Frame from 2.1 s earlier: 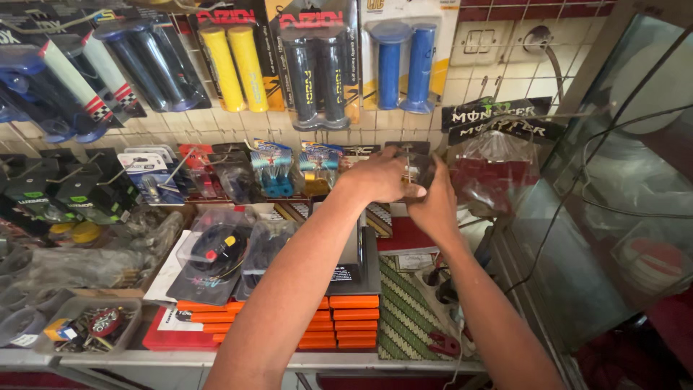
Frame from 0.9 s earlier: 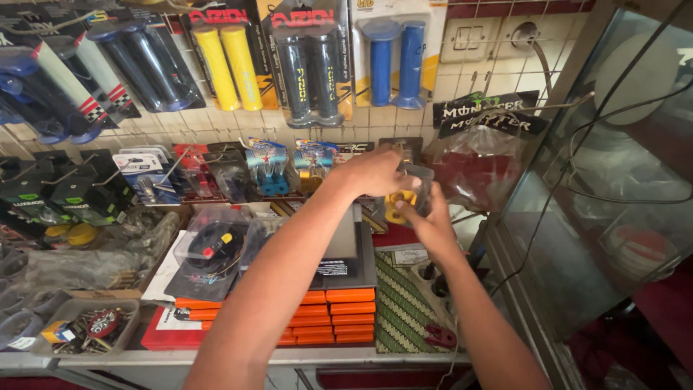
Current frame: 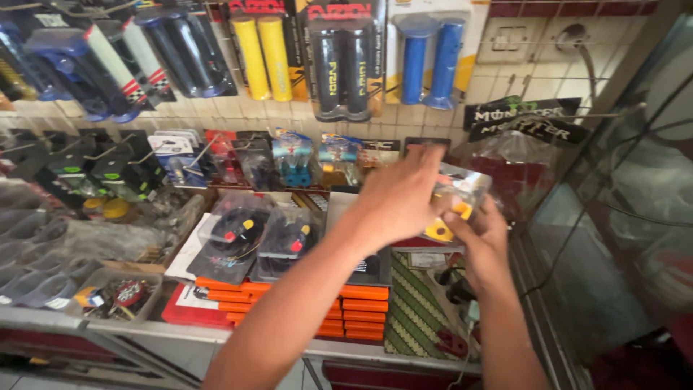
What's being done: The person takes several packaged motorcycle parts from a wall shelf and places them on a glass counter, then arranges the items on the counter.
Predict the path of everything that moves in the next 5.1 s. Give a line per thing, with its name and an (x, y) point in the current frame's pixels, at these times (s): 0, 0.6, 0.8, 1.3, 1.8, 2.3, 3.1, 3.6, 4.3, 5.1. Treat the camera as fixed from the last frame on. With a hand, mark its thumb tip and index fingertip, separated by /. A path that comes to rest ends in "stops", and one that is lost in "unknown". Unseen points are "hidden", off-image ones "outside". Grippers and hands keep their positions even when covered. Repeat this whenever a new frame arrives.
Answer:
yellow part in dark blister pack: (453, 206) (421, 231) (369, 259) outside outside hidden hidden hidden hidden hidden
left hand: (454, 198)/(438, 145) (425, 260)/(377, 173) (374, 295)/(317, 208) outside outside unknown
right hand: (447, 216)/(459, 186) (434, 231)/(440, 188) (386, 262)/(397, 205) outside/(173, 318) outside outside unknown

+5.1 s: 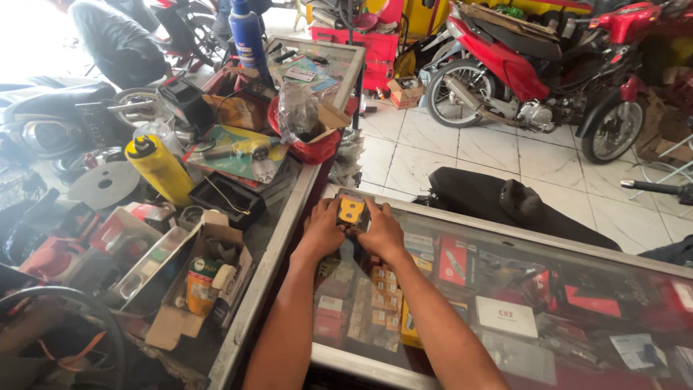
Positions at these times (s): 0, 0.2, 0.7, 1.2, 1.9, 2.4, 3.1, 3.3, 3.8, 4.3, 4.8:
left hand: (343, 231)/(340, 196) (342, 231)/(339, 197) (340, 233)/(336, 203) (337, 235)/(332, 204) (340, 230)/(340, 198) outside/(525, 365) outside outside outside unknown
right hand: (349, 234)/(367, 197) (346, 235)/(366, 197) (347, 235)/(365, 195) (351, 236)/(373, 195) (394, 305)/(408, 276) outside outside outside outside unknown

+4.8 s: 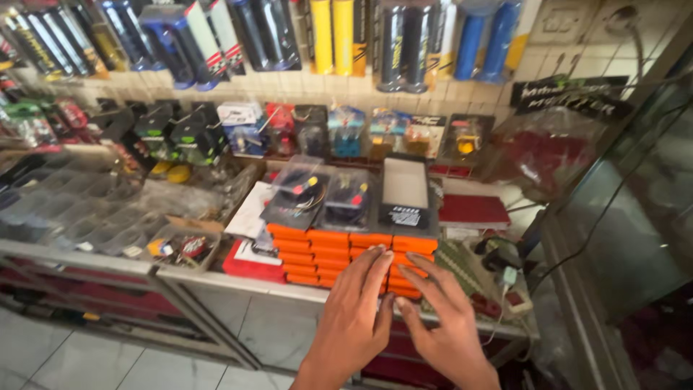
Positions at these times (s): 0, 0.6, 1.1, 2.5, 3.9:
yellow part in dark blister pack: (467, 141) (467, 141) (486, 138) (494, 167) (507, 194)
left hand: (388, 296)/(386, 253) (501, 175)/(505, 152) (491, 143)/(489, 137) (498, 142)/(502, 115) (496, 218)/(530, 106)
right hand: (400, 301)/(403, 268) (505, 201)/(518, 172) (479, 166)/(499, 138) (490, 169)/(504, 148) (527, 180)/(538, 151)

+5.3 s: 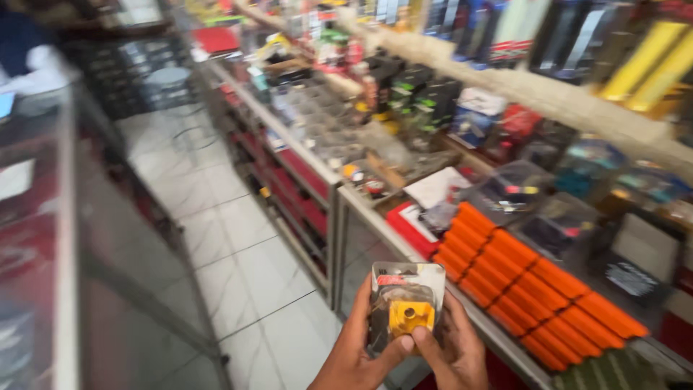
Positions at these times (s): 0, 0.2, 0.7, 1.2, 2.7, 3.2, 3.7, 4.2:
yellow part in dark blister pack: (407, 310) (337, 322) (227, 356) outside outside hidden hidden hidden
left hand: (412, 339)/(381, 271) (337, 352)/(309, 290) (192, 371)/(193, 346) outside outside unknown
right hand: (418, 331)/(432, 287) (350, 336)/(360, 291) (235, 360)/(230, 324) outside/(141, 373) outside unknown

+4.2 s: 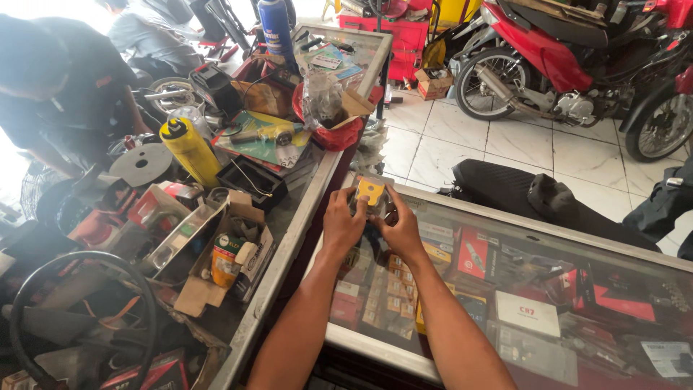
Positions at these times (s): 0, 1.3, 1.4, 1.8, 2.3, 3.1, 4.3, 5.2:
left hand: (364, 198)/(353, 189) (371, 212)/(359, 188) (378, 215)/(369, 191) (445, 261)/(450, 234) outside outside unknown
right hand: (371, 220)/(386, 184) (393, 243)/(408, 217) (404, 252)/(416, 228) (462, 298)/(478, 274) outside outside unknown

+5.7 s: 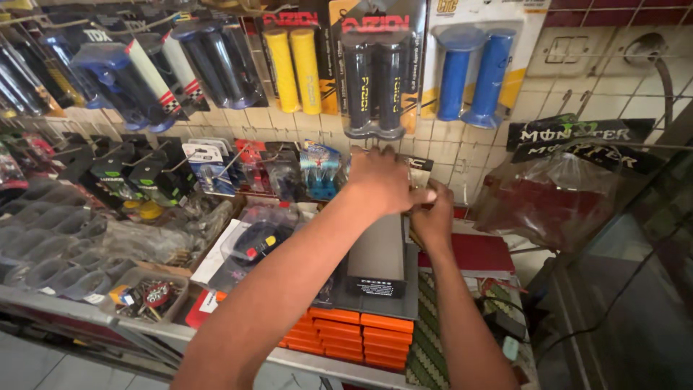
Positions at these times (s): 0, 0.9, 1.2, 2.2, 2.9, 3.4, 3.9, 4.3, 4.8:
gold part on cream ERC card: (417, 178) (412, 182) (414, 183) (418, 205) (468, 214) (384, 254) (264, 321) outside outside
left hand: (434, 199)/(398, 164) (422, 186)/(386, 170) (424, 184)/(378, 168) (418, 177)/(412, 174) (425, 256)/(414, 205) (370, 293)/(336, 213) (261, 348)/(207, 301) outside outside
right hand: (418, 201)/(431, 181) (425, 189)/(419, 187) (431, 193)/(428, 193) (441, 209)/(440, 204) (498, 226)/(498, 214) (434, 263)/(421, 246) (292, 338)/(290, 298) outside outside

